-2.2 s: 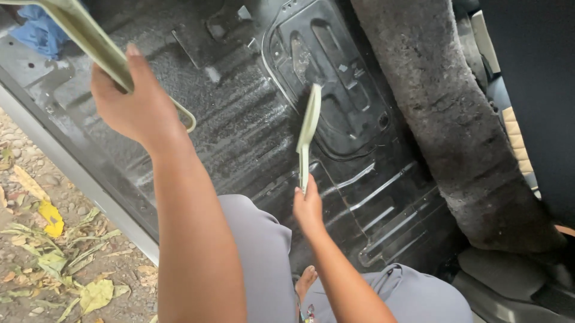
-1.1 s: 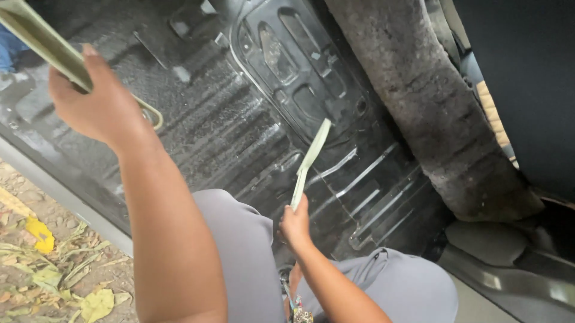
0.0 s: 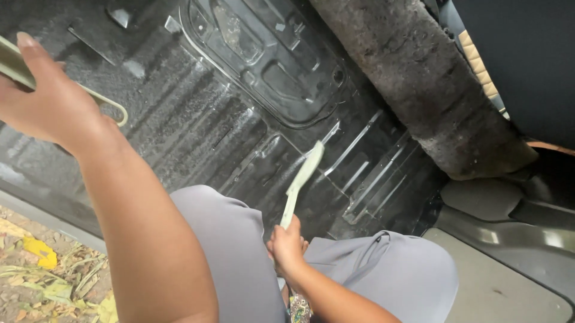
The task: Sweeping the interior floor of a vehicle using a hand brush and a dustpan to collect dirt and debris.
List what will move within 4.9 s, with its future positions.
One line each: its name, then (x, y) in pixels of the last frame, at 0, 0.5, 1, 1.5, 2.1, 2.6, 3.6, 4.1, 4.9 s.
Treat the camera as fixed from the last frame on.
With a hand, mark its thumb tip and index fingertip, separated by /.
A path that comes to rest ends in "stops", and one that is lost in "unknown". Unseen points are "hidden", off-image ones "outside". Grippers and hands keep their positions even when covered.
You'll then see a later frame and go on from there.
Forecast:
pale green dustpan: (13, 63) (75, 104) (88, 102) (93, 98) (93, 96) (28, 60) outside outside outside
pale green hand brush: (301, 178) (319, 172) (358, 186) (354, 193) (359, 181) (324, 148) (297, 148) (275, 50) (250, 50)
left hand: (17, 44)/(32, 55) outside/(15, 72) (23, 44)/(36, 65) (30, 43)/(45, 61) (32, 38)/(41, 58) (26, 31)/(39, 46) outside outside (9, 150)/outside
right hand: (280, 231)/(283, 221) (306, 221)/(307, 218) (342, 221)/(344, 216) (342, 228)/(340, 224) (342, 226)/(341, 215) (318, 198)/(314, 187) (282, 188)/(283, 192) (270, 111)/(279, 94) (261, 105)/(263, 83)

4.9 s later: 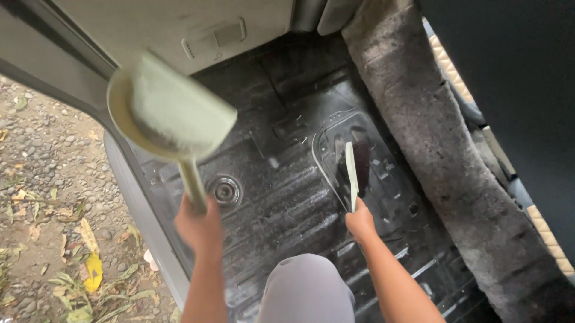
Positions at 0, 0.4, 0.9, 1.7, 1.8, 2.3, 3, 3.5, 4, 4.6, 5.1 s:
pale green dustpan: (171, 118) (168, 151) (140, 175) (123, 187) (120, 188) (144, 190) (143, 191) (151, 192) (167, 189) (197, 196) (236, 194)
pale green hand brush: (353, 175) (373, 164) (342, 94) (328, 68) (338, 64) (338, 62) (327, 68) (335, 67) (346, 70) (360, 94) (353, 86)
left hand: (210, 200)/(197, 193) (186, 224)/(183, 233) (174, 242)/(166, 242) (169, 248)/(165, 253) (166, 250)/(166, 257) (173, 255)/(162, 254) (173, 254)/(168, 257) (175, 257)/(168, 256) (183, 252)/(170, 250) (196, 260)/(183, 252) (222, 251)/(214, 237)
right hand: (351, 215)/(355, 199) (403, 189)/(394, 177) (365, 121)/(360, 112) (352, 95)/(348, 85) (358, 93)/(355, 84) (362, 92)/(356, 82) (352, 92)/(343, 86) (355, 97)/(350, 91) (360, 110)/(361, 98) (366, 127)/(369, 117) (365, 122)/(367, 110)

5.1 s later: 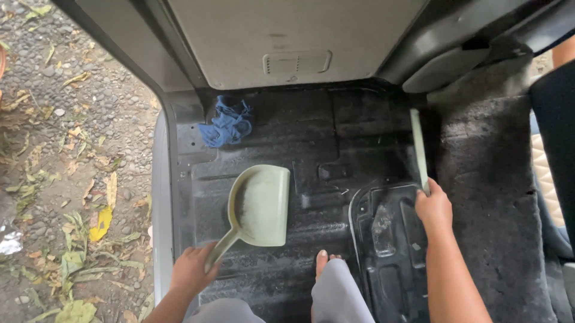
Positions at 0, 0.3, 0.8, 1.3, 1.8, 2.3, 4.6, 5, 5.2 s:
pale green dustpan: (255, 211) (268, 235) (282, 233) stops
pale green hand brush: (420, 150) (399, 155) (360, 148) (361, 168) (345, 152) (343, 142) (361, 120) (393, 120) (381, 133)
blue cloth: (226, 126) (226, 126) (226, 126) (228, 121) (234, 170) (227, 212) stops
left hand: (219, 263)/(217, 245) (225, 289)/(225, 262) (232, 257)/(234, 235) (245, 158)/(238, 142) (216, 215)/(218, 197) (198, 255)/(200, 243) unknown
right hand: (418, 192)/(426, 180) (403, 200)/(408, 182) (377, 193)/(377, 174) (382, 214)/(383, 194) (370, 195)/(367, 176) (360, 186)/(357, 172) (375, 155)/(377, 148) (409, 160)/(412, 148) (384, 170)/(388, 162)

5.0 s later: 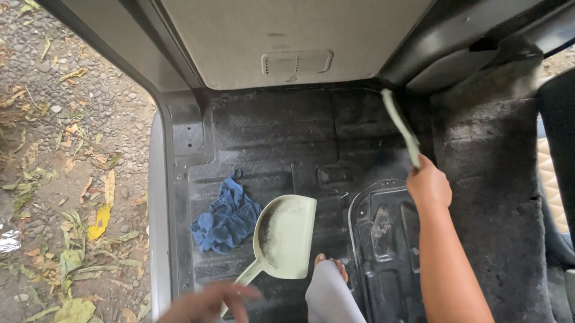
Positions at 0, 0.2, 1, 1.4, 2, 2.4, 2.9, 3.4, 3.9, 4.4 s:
pale green hand brush: (402, 127) (388, 138) (309, 146) (389, 142) (390, 164) (435, 163) (386, 144) (356, 144) (338, 158) (378, 163)
left hand: outside/(260, 293) (184, 251)/(183, 238) (174, 254)/(183, 246) (190, 252)/(196, 243) (197, 251)/(201, 240) (189, 249)/(191, 242) (189, 250)/(192, 241) (190, 246)/(192, 237) (187, 244)/(195, 236) (202, 278)/(208, 272)
right hand: (417, 168)/(420, 155) (391, 178)/(394, 169) (331, 188)/(332, 171) (397, 190)/(397, 175) (392, 209)/(398, 192) (428, 214)/(436, 198) (392, 205)/(398, 184) (368, 195)/(370, 183) (353, 203)/(353, 187) (382, 209)/(386, 194)

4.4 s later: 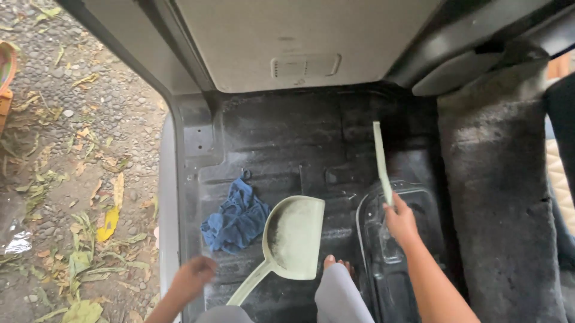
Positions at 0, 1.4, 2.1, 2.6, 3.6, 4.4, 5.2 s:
pale green dustpan: (290, 242) (215, 154) (234, 140) (244, 146) (249, 143) (231, 145) (238, 146)
pale green hand brush: (382, 161) (323, 136) (312, 130) (355, 141) (406, 145) (420, 124) (419, 140)
left hand: (209, 274)/(214, 268) (201, 218)/(190, 211) (223, 199)/(212, 197) (221, 205)/(215, 203) (224, 203)/(215, 208) (219, 207)/(208, 206) (225, 210)/(212, 205)
right hand: (387, 206)/(391, 192) (343, 177)/(343, 163) (343, 170)/(340, 156) (368, 186)/(367, 173) (416, 191)/(422, 177) (427, 163)/(430, 155) (424, 184)/(427, 173)

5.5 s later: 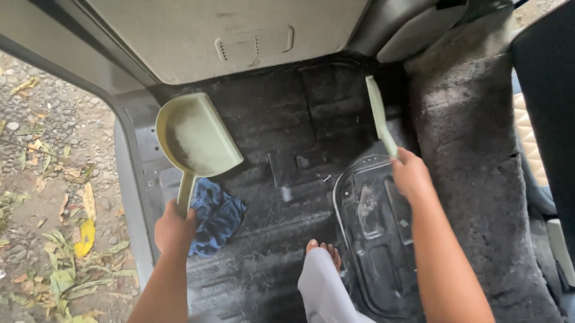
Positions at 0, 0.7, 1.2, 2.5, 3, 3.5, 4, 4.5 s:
pale green dustpan: (197, 143) (169, 169) (185, 174) (241, 191) stops
pale green hand brush: (379, 116) (389, 167) (381, 190) (343, 199) (314, 195) (305, 180) (319, 180) (313, 181)
left hand: (195, 211)/(182, 206) (166, 244)/(156, 245) (174, 248)/(165, 242) (204, 252)/(196, 246) (202, 252)/(196, 247) (206, 254)/(198, 247) stops
right hand: (392, 161)/(394, 151) (393, 214)/(398, 200) (387, 242)/(393, 226) (375, 253)/(372, 232) (357, 253)/(352, 227) (333, 226)/(331, 208) (352, 222)/(349, 207) (345, 228)/(343, 212)

